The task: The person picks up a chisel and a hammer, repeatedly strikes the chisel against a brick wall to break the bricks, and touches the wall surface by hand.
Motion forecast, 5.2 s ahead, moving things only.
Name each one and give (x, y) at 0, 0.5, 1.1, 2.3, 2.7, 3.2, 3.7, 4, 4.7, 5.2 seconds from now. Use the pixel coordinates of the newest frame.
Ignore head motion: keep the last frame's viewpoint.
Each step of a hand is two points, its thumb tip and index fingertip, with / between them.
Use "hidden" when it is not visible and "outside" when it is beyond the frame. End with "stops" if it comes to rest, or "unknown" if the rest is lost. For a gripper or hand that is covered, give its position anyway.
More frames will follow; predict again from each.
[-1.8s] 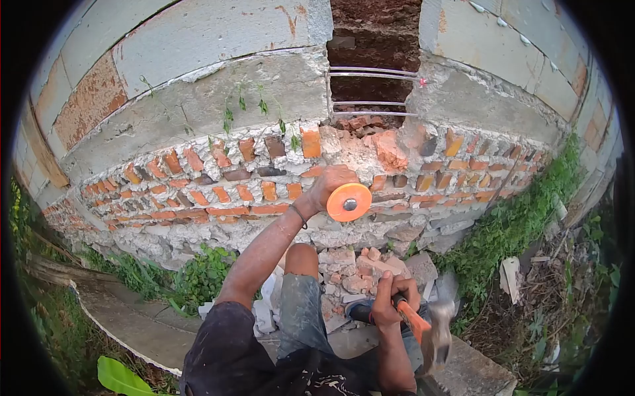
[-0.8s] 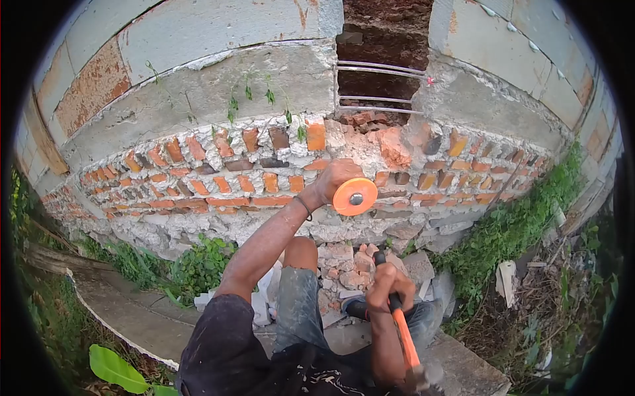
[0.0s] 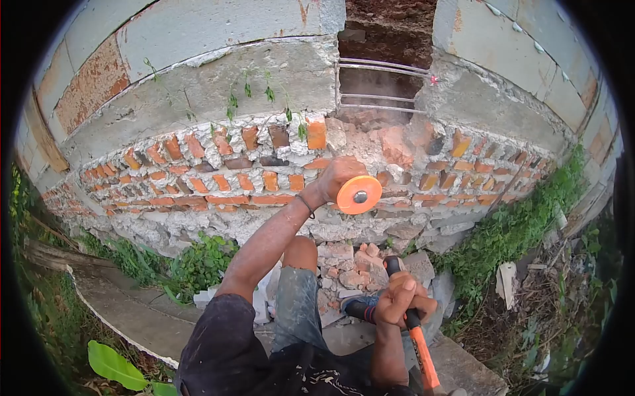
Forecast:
chisel with orange hand guard: (358, 195) (380, 244) (374, 211) (357, 202) (366, 205) (359, 196) (365, 203) stops
claw hammer with orange and black handle: (419, 342) (420, 291) (425, 304) (380, 244) (372, 252) (382, 255) (398, 292) (361, 253) (423, 343) (376, 248)
left hand: (362, 197)/(363, 183) (382, 238)/(382, 229) (374, 214)/(378, 203) (365, 200)/(366, 190) (369, 208)/(370, 197) (363, 208)/(363, 198) (366, 203)/(370, 193) stops
right hand: (401, 275)/(401, 292) (392, 283)/(396, 296) (395, 296)/(397, 308) (374, 265)/(371, 278) (369, 277)/(370, 289) (372, 271)/(367, 284) (387, 268)/(386, 283) (372, 267)/(368, 276) (400, 275)/(390, 283) (370, 262)/(370, 272)

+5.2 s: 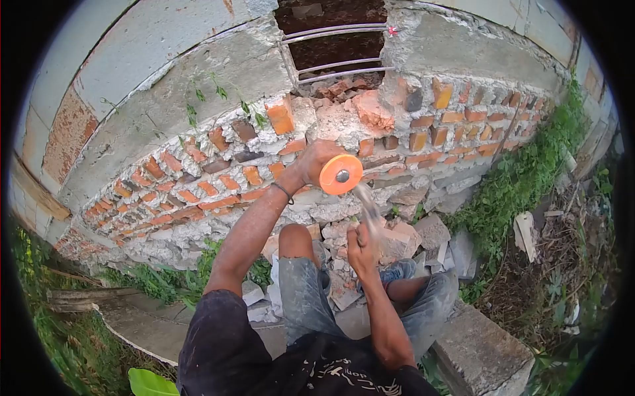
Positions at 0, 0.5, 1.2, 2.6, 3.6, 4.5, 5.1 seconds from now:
claw hammer with orange and black handle: (367, 224) (353, 226) (445, 324) (360, 208) (387, 223) (405, 218) (474, 347)
left hand: (342, 180)/(344, 166) (345, 171)/(345, 155) (345, 174)/(349, 156) (345, 180)/(349, 161) (345, 175)/(347, 157) (343, 170)/(346, 152) (344, 171)/(345, 152)
right hand: (363, 240)/(365, 251) (362, 226)/(361, 234) (416, 260)/(410, 276) (362, 228)/(365, 245) (370, 234)/(372, 247) (378, 231)/(380, 247) (462, 279)/(442, 290)

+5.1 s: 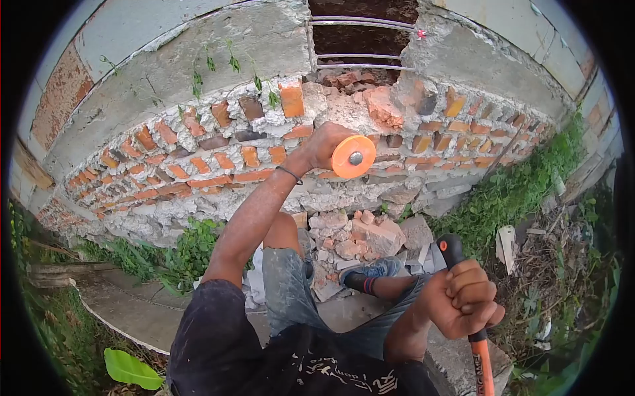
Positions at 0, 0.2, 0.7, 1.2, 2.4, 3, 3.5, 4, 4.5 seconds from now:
chisel with orange hand guard: (353, 156) (353, 156) (357, 155) (359, 157) (410, 244) (385, 53) (381, 60) (382, 67) (377, 66)
claw hammer with orange and black handle: (479, 348) (360, 217) (386, 228) (392, 233) (381, 268) (380, 258) (385, 254) (444, 127) (431, 131)
left hand: (355, 164)/(359, 146) (354, 164)/(361, 146) (361, 169)/(369, 150) (356, 166)/(360, 148) (411, 246)/(423, 233) (382, 79)/(393, 73) (377, 80)/(384, 77) stops
right hand: (474, 286)/(451, 295) (363, 219)/(363, 234) (367, 237)/(370, 244) (366, 239)/(371, 251) (378, 276)/(381, 279) (379, 278)/(381, 277) (386, 275)/(388, 272) (447, 169)/(445, 160) (432, 154)/(431, 156)

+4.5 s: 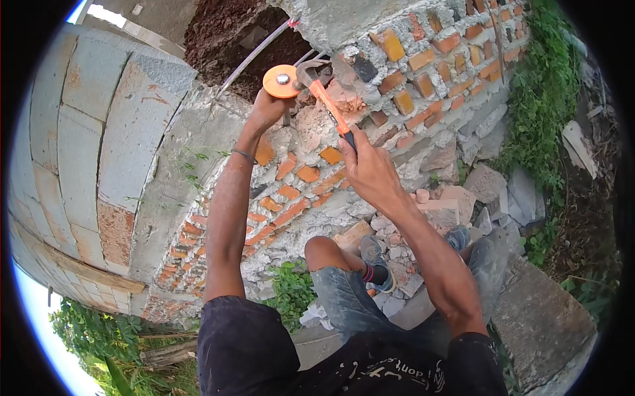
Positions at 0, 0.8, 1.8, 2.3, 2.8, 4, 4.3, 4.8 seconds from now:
chisel with orange hand guard: (283, 82) (318, 146) (296, 143) (323, 158) (338, 155) (325, 158) (316, 163) (302, 158)
claw hammer with orange and black handle: (331, 109) (427, 121) (431, 212) (417, 217) (419, 216) (414, 222) (408, 222) (397, 231)
left hand: (294, 96)/(295, 84) (323, 150)/(323, 133) (309, 145)/(303, 130) (334, 160)/(331, 149) (339, 158)/(335, 150) (338, 168)/(330, 150) (328, 172)/(321, 152) (317, 174)/(303, 147)
right hand: (347, 129)/(358, 128) (411, 166)/(410, 172) (427, 234)/(432, 238) (419, 239)/(426, 237) (420, 240)/(426, 239) (412, 248)/(422, 242) (409, 246)/(419, 244) (355, 242)/(367, 231)

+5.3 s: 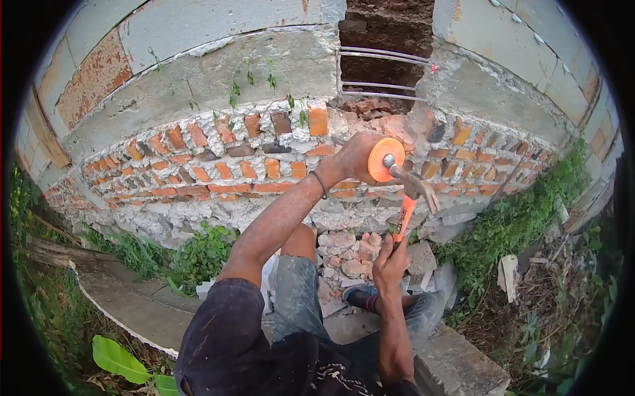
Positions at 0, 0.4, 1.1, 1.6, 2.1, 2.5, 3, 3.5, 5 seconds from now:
claw hammer with orange and black handle: (406, 215) (426, 238) (522, 303) (531, 329) (505, 344) (541, 341) (524, 344) (485, 313) (408, 224)
left hand: (385, 180)/(395, 153) (386, 182)/(397, 154) (385, 181)/(394, 154) (385, 177)/(392, 154) (386, 173)/(393, 151) (388, 168)/(391, 149) (388, 167)/(392, 146) (387, 167)/(392, 145) (381, 172)/(385, 152)
right hand: (403, 253)/(407, 248) (415, 263)/(417, 255) (482, 292)/(467, 269) (492, 294)/(482, 269) (486, 319)/(484, 288) (521, 294)/(507, 281) (514, 283)/(500, 278) (460, 255)/(451, 260) (392, 243)/(397, 248)

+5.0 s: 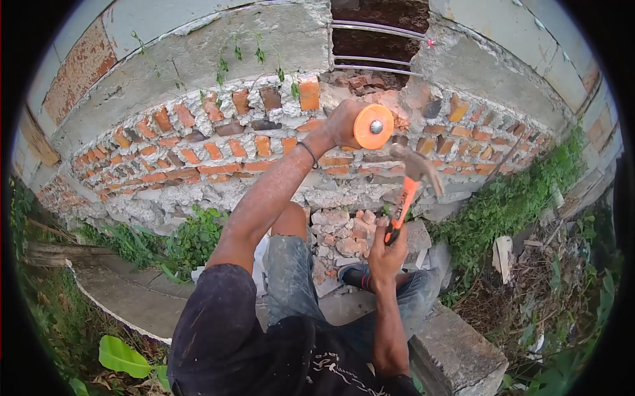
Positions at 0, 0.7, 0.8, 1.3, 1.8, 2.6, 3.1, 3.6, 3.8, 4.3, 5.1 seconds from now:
chisel with orange hand guard: (373, 127) (350, 166) (347, 168) (390, 112) (357, 177) (382, 298) (389, 294) (385, 292) stops
claw hammer with orange and black handle: (405, 200) (498, 284) (492, 280) (437, 270) (426, 263) (397, 258) (416, 263) (412, 263) (411, 264) (411, 267) (406, 266)
chunk of mortar and brick: (331, 96) (331, 96) (331, 96) (331, 96) (331, 96) (331, 96) (364, 94) (361, 98) (385, 149) hidden hidden
left hand: (376, 146)/(380, 125) (353, 169)/(359, 155) (350, 173)/(356, 162) (390, 127)/(391, 115) (362, 180)/(372, 168) (391, 262)/(429, 256) (380, 108)/(350, 97) (367, 96)/(358, 105) (384, 142)/(381, 150) (416, 198)/(414, 190) (340, 212)/(344, 204)
right hand: (389, 220)/(393, 225) (468, 248)/(461, 257) (469, 256)/(462, 265) (419, 271)/(417, 276) (411, 267)/(410, 273) (384, 272)/(383, 270) (400, 272)/(397, 272) (394, 272)/(392, 272) stops

